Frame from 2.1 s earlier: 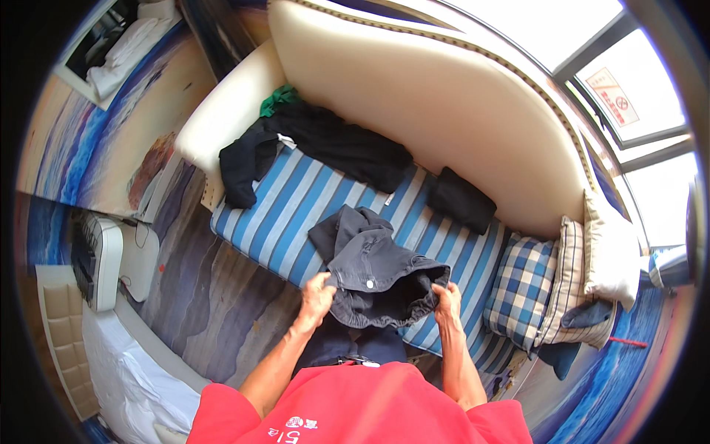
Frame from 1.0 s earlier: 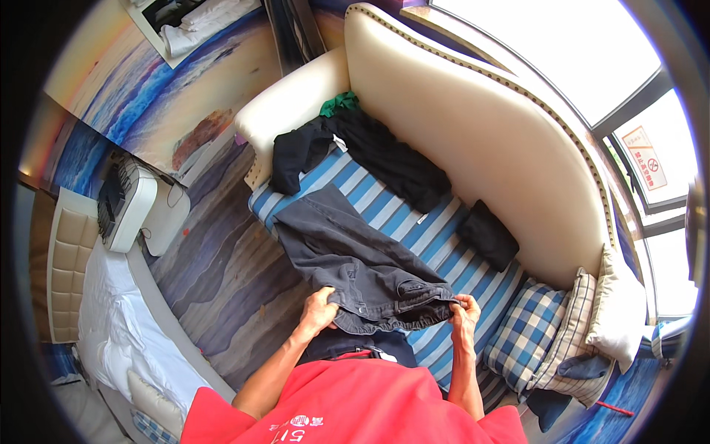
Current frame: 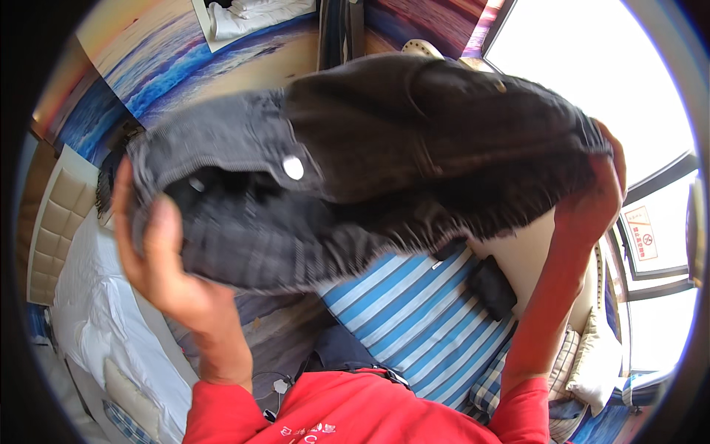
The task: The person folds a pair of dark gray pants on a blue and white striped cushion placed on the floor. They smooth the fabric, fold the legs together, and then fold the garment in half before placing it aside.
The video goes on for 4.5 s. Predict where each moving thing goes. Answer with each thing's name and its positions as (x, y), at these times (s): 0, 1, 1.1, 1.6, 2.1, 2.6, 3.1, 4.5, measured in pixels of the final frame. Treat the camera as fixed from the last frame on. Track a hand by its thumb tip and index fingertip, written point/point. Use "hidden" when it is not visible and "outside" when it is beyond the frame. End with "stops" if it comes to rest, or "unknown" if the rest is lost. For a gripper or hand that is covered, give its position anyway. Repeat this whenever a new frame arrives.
dark gray pants: (366, 166) (418, 304) (415, 306) (415, 306) (399, 304) (411, 309) (406, 308) (415, 275)
left hand: (166, 199)/(140, 155) (432, 387)/(425, 374) (430, 388)/(424, 378) (397, 364)/(394, 364) (377, 360)/(374, 358) (393, 361)/(390, 360) (382, 360)/(380, 359) (390, 206)/(386, 206)
right hand: (596, 149)/(588, 116) (506, 344)/(508, 338) (497, 349)/(498, 344) (415, 378)/(413, 376) (417, 369)/(422, 370) (418, 390)/(422, 393) (420, 391)/(423, 392) (452, 271)/(446, 272)

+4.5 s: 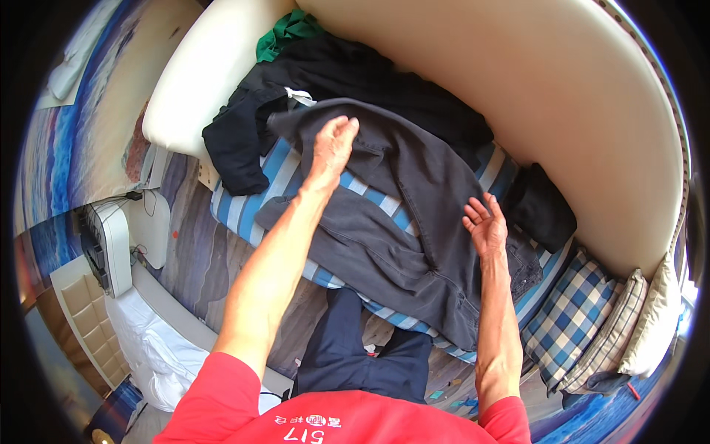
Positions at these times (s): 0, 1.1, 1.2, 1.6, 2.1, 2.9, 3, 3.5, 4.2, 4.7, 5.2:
dark gray pants: (427, 222) (427, 226) (430, 225) (439, 238) (446, 253) (430, 317) (423, 306) (412, 266) (403, 334) (411, 358) (392, 319)
left hand: (351, 133)/(347, 130) (330, 259)/(322, 254) (340, 275)/(333, 270) (341, 284)/(328, 269) (340, 294)/(337, 284) (248, 285)/(250, 257) (244, 276)/(249, 251) (236, 269)/(238, 260) (231, 317)/(237, 306) (256, 368)/(267, 358) (229, 256)/(236, 250)
right hand: (485, 200)/(476, 200) (363, 278)/(363, 281) (352, 278)/(350, 284) (374, 290)/(365, 289) (404, 300)/(381, 298) (337, 282)/(327, 286) (332, 276)/(317, 277) (330, 303)/(332, 297) (266, 337)/(262, 324) (263, 420)/(268, 412) (227, 327)/(228, 324)

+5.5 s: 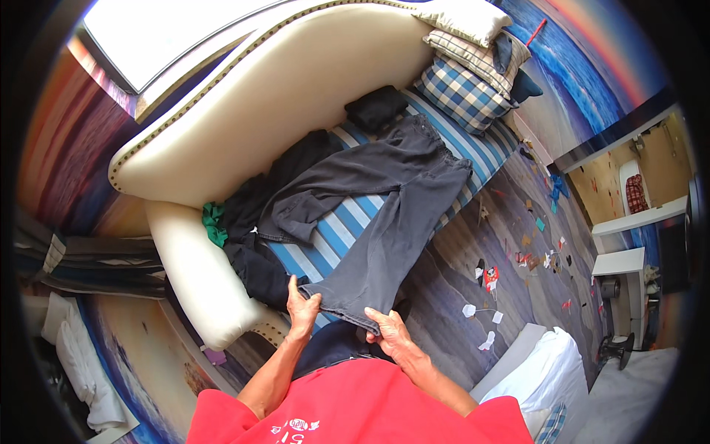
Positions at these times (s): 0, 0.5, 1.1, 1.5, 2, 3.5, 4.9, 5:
dark gray pants: (397, 191) (397, 193) (389, 200) (387, 202) (380, 203) (388, 180) (383, 180) (380, 182)
left hand: (318, 295)/(306, 282) (326, 312)/(324, 303) (295, 277)/(295, 281) (283, 285)/(283, 286) (292, 290)/(292, 291) (315, 263)/(315, 260) (301, 236)/(301, 242) (304, 236)/(303, 243)
right hand: (367, 309)/(367, 315) (381, 310)/(384, 315) (364, 318)/(366, 323) (337, 328)/(344, 338) (349, 310)/(348, 316) (318, 257)/(314, 266) (311, 277)/(326, 249) (309, 272)/(324, 249)

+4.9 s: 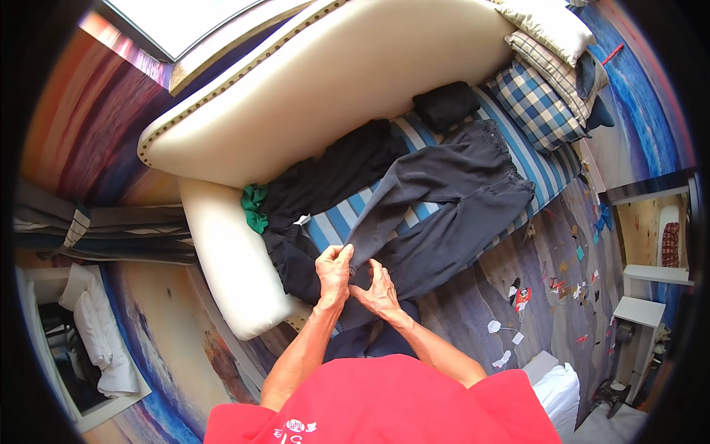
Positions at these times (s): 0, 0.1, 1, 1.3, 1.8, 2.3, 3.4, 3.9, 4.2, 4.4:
dark gray pants: (446, 194) (442, 195) (445, 194) (445, 195) (432, 202) (421, 206) (410, 203) (415, 207) (415, 207) (412, 214)
left hand: (350, 246)/(350, 252) (353, 247)/(351, 254) (349, 265)/(344, 250) (327, 251)/(330, 249) (303, 205)/(305, 198) (283, 201)/(281, 196) (262, 215)/(262, 211) (282, 232)/(282, 228) (331, 305)/(327, 306) (333, 308)/(327, 311)
right hand: (353, 287)/(374, 258) (352, 281)/(371, 259) (369, 270)/(369, 272) (395, 267)/(394, 258) (367, 281)/(368, 277) (334, 268)/(344, 267) (304, 268)/(314, 266) (321, 292)/(325, 285) (369, 310)/(371, 311) (377, 313)/(377, 314)

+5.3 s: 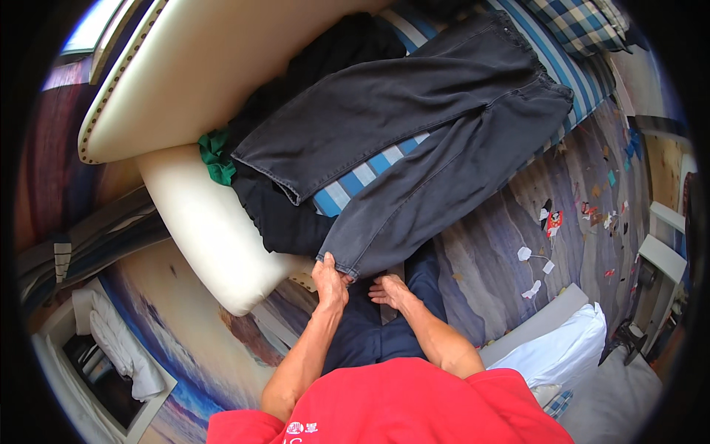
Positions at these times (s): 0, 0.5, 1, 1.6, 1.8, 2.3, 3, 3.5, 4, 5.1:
dark gray pants: (427, 131) (440, 122) (457, 121) (475, 136) (471, 137) (483, 118) (439, 131) (436, 139) (431, 140) (418, 140)
left hand: (327, 253)/(335, 250) (347, 268)/(355, 264) (378, 262)/(382, 268) (387, 277)/(385, 275) (385, 286)/(383, 283) (413, 234)/(406, 246) (326, 240)/(322, 249) (323, 250)/(319, 253) (312, 255)/(303, 261) (297, 258)/(292, 270)
right hand: (377, 277)/(374, 279) (370, 254)/(356, 252) (389, 270)/(383, 269) (404, 289)/(401, 287) (408, 286)/(406, 286) (508, 281)/(509, 276) (407, 285)/(407, 284) (387, 313)/(381, 313) (360, 315)/(361, 319) (358, 313)/(357, 321)

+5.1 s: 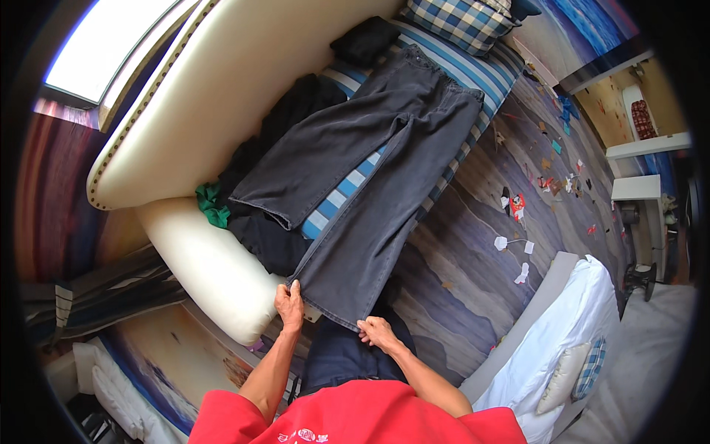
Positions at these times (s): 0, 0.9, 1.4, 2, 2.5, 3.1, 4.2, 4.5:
dark gray pants: (372, 161) (382, 144) (382, 144) (382, 144) (382, 144) (382, 144) (388, 150) (389, 146)
left hand: (294, 282)/(291, 295) (364, 265)/(366, 271) (431, 222)/(432, 226) (440, 168)/(445, 172) (453, 170)/(456, 173) (416, 201)/(419, 203) (431, 209)/(432, 211) (426, 208)/(426, 210)
right hand: (360, 322)/(362, 331) (426, 270)/(425, 274) (483, 211)/(481, 216) (479, 160)/(478, 164) (459, 117)/(463, 126) (444, 100)/(445, 108) (460, 129)/(461, 134) (462, 121)/(465, 124)

